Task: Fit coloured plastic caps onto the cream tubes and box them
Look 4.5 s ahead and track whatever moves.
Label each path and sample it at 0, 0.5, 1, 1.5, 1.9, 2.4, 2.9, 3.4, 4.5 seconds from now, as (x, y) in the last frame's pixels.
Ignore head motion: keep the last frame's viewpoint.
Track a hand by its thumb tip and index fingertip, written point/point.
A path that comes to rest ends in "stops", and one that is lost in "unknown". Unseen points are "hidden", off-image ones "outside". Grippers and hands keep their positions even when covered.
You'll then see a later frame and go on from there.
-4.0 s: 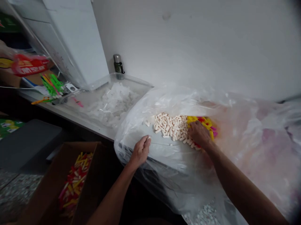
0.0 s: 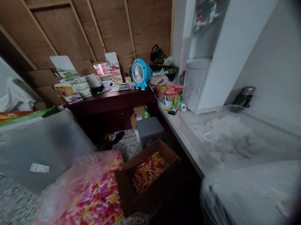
yellow plastic cap: hidden hidden hidden outside (169, 161) hidden hidden hidden hidden
cream tube: hidden hidden hidden outside (164, 162) hidden hidden hidden hidden

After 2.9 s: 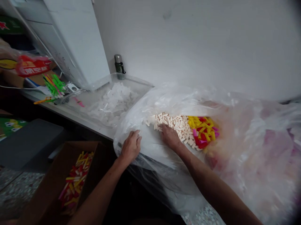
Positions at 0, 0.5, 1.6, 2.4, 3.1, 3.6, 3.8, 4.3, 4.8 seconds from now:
cream tube: hidden (154, 136) (149, 140) (151, 149) (149, 152) (144, 155) (107, 151) hidden hidden
yellow plastic cap: hidden hidden hidden (156, 149) (154, 151) (147, 154) (115, 147) hidden hidden
clear plastic sleeve: hidden hidden hidden hidden hidden hidden hidden (151, 129) (140, 144)
left hand: (139, 137)/(141, 133) (147, 141)/(149, 137) (151, 141)/(151, 139) (150, 147)/(150, 154) (150, 149)/(149, 157) (142, 155)/(145, 154) (106, 152)/(107, 149) (123, 151)/(120, 145) (140, 142)/(142, 145)
right hand: (162, 132)/(160, 128) (156, 138)/(151, 135) unknown

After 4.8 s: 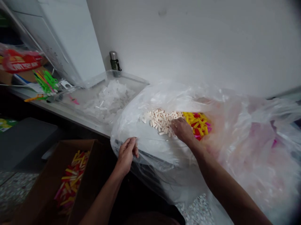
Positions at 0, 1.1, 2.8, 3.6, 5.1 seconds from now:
cream tube: hidden (159, 132) (141, 144) (143, 147) hidden
clear plastic sleeve: (136, 139) (143, 141) hidden hidden hidden
left hand: (136, 138)/(139, 141) (142, 139)/(144, 143) (141, 142)/(142, 146) (144, 145)/(144, 149) unknown
right hand: (171, 124)/(170, 123) (158, 137)/(157, 132) (181, 119)/(182, 118) (152, 146)/(153, 146) (143, 121)/(145, 118)

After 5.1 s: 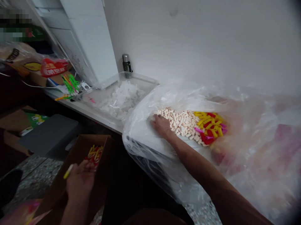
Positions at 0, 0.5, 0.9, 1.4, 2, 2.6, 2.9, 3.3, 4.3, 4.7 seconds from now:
cream tube: hidden hidden hidden (168, 133) (156, 141) (149, 141) (149, 141) (149, 143) (152, 146) (123, 151)
pink plastic cap: hidden hidden hidden hidden hidden (196, 127) (174, 129) (155, 140) (156, 145) (155, 149)
right hand: (152, 120)/(154, 117) (154, 142)/(151, 142) (169, 131)/(170, 127) (169, 130)/(169, 132) (160, 139)/(158, 140) (197, 127)/(197, 126) (178, 129)/(177, 127) (159, 142)/(157, 139) (159, 141)/(162, 150) (155, 141)/(159, 152)

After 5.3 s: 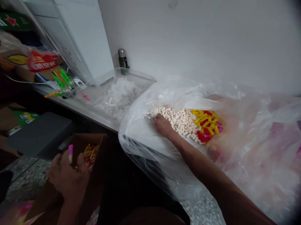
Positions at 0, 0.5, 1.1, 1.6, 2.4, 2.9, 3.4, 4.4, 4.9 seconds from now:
cream tube: hidden hidden (157, 132) (148, 138) (147, 139) (150, 142) (150, 143) hidden hidden
yellow plastic cap: hidden hidden hidden hidden (184, 114) (155, 141) (154, 143) (73, 157) hidden
left hand: (85, 153)/(76, 147) (147, 137)/(149, 139) (146, 136)/(148, 138) (148, 136)/(148, 139) (147, 137)/(148, 140) (150, 139)/(150, 143) (151, 144)/(152, 142) (97, 156)/(89, 149) (151, 132)/(152, 135)
right hand: (154, 122)/(152, 119) (154, 140)/(152, 136) (159, 129)/(156, 127) (164, 131)/(161, 129) (182, 117)/(181, 116) (159, 143)/(151, 140) (157, 144)/(155, 146) (158, 113)/(157, 110) (157, 133)/(155, 135)

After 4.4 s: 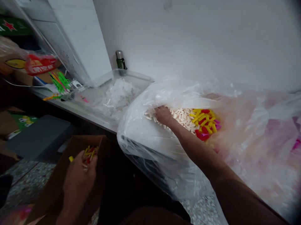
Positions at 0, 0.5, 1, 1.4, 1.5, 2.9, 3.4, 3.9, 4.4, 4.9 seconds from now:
cream tube: hidden hidden hidden (151, 141) (150, 143) (149, 145) (142, 149) hidden hidden hidden
red plastic cap: hidden hidden hidden hidden hidden (156, 145) (147, 149) hidden hidden hidden
clear plastic sleeve: hidden (151, 134) (143, 137) (148, 141) hidden hidden hidden hidden hidden hidden
left hand: (96, 157)/(88, 151) (149, 132)/(150, 135) (144, 136)/(144, 138) (151, 139)/(149, 143) (152, 140)/(150, 144) (150, 141)/(149, 148) (137, 149)/(141, 148) (106, 155)/(101, 151) (150, 136)/(150, 137) (143, 137)/(144, 138)
right hand: (156, 113)/(155, 110) (155, 133)/(153, 135) (164, 125)/(165, 125) (151, 143)/(152, 145) (151, 142)/(153, 145) (158, 149)/(155, 147) (153, 144)/(156, 152) (151, 114)/(153, 113) (148, 141)/(150, 139) (169, 122)/(167, 122)

